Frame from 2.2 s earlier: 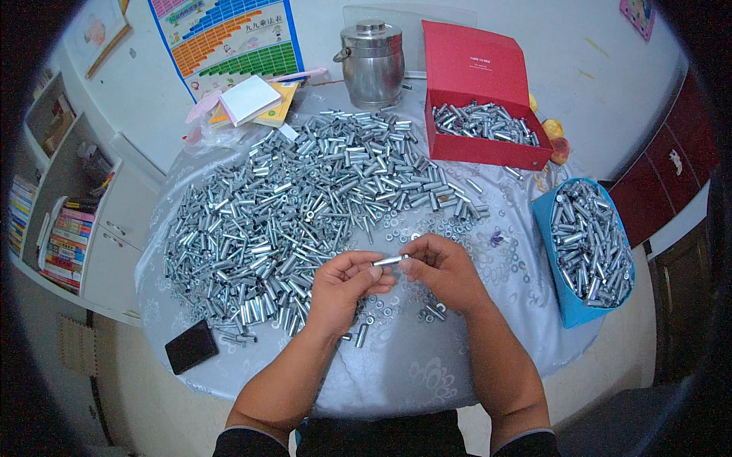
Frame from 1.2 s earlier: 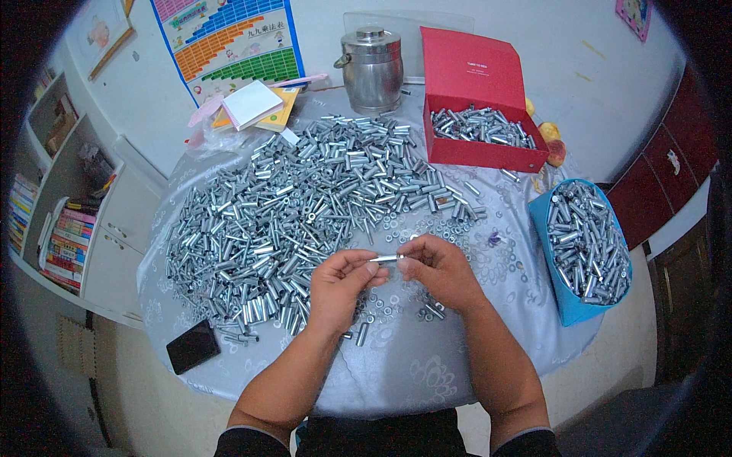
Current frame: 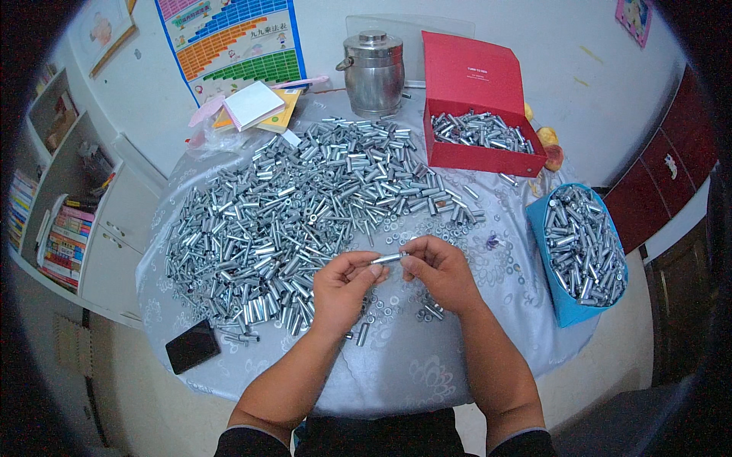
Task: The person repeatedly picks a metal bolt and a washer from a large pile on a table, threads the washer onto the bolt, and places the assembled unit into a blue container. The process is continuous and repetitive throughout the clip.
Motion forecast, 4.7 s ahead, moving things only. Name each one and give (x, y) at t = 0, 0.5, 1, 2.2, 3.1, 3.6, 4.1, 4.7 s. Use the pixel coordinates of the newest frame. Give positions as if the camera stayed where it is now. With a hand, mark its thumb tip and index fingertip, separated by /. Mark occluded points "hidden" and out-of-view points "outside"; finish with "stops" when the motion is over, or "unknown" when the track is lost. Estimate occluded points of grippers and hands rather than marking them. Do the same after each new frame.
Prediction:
assembled silver sleeve anchor bolt: (389, 258) (395, 254) (447, 201) (453, 148) hidden hidden hidden hidden
silver metal sleeve tube: hidden hidden hidden hidden hidden (399, 234) (398, 254) (402, 254)
left hand: (375, 268)/(375, 256) (377, 259)/(380, 251) (434, 204)/(435, 195) (442, 154)/(446, 150) (360, 227)/(369, 220) (359, 249)/(363, 238) (360, 270)/(364, 257) (360, 269)/(362, 256)
right hand: (403, 263)/(401, 253) (408, 262)/(405, 249) (464, 208)/(460, 198) (462, 152)/(467, 154) (414, 217)/(415, 206) (403, 238)/(397, 228) (401, 260)/(392, 238) (408, 255)/(398, 239)

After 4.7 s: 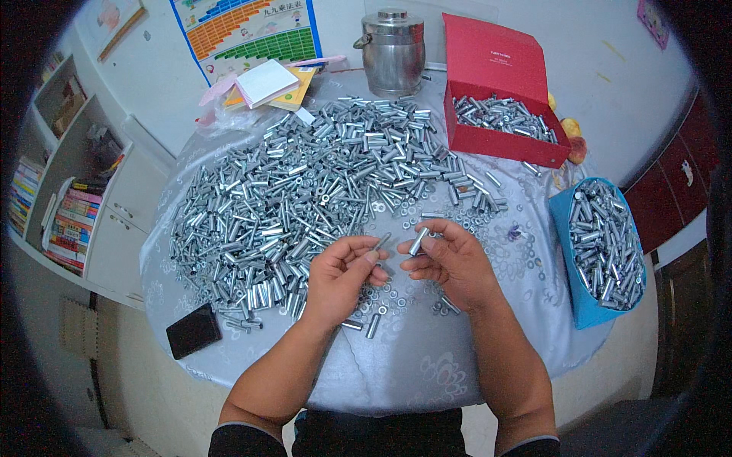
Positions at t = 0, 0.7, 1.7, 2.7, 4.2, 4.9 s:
silver metal sleeve tube: (419, 241) (412, 247) (395, 252) (385, 246) (367, 236) (385, 246)
small metal washer: hidden hidden hidden hidden (383, 227) (403, 241)
left hand: (373, 256)/(376, 241) (373, 262)/(381, 250) (372, 253)/(379, 244) (369, 247)/(376, 243) (344, 240)/(356, 241) (363, 247)/(373, 249)
right hand: (425, 242)/(415, 224) (415, 255)/(411, 242) (421, 245)/(412, 245) (425, 257)/(428, 256) (379, 229)/(379, 221) (409, 231)/(405, 236)

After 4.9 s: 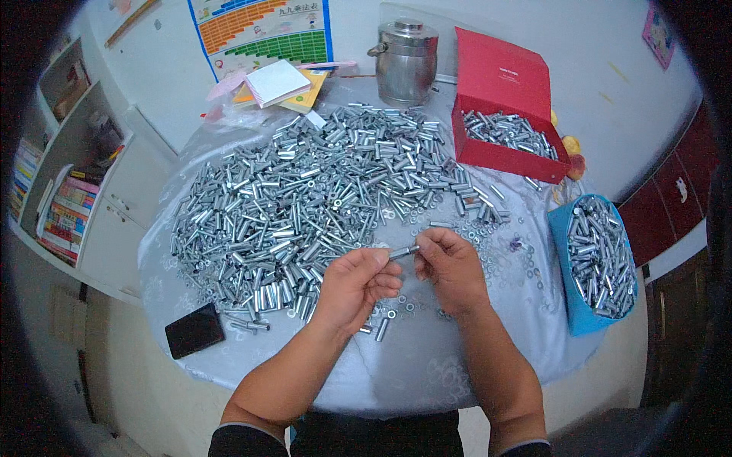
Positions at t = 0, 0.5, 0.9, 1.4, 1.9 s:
thin threaded metal bolt: (401, 251) (404, 255) (402, 253) (385, 237) (396, 245)
silver metal sleeve tube: (398, 252) (400, 256) (398, 255) (380, 240) (391, 247)
small metal washer: (414, 248) (414, 251) (410, 251) (390, 236) (401, 244)
left hand: (377, 252)/(386, 254) (379, 253)/(388, 259) (376, 254)/(385, 259) (357, 242)/(367, 244) (369, 247)/(378, 250)
right hand: (421, 238)/(416, 244) (423, 244)/(415, 247) (418, 250)/(415, 243) (398, 277)/(395, 264) (420, 248)/(421, 238)

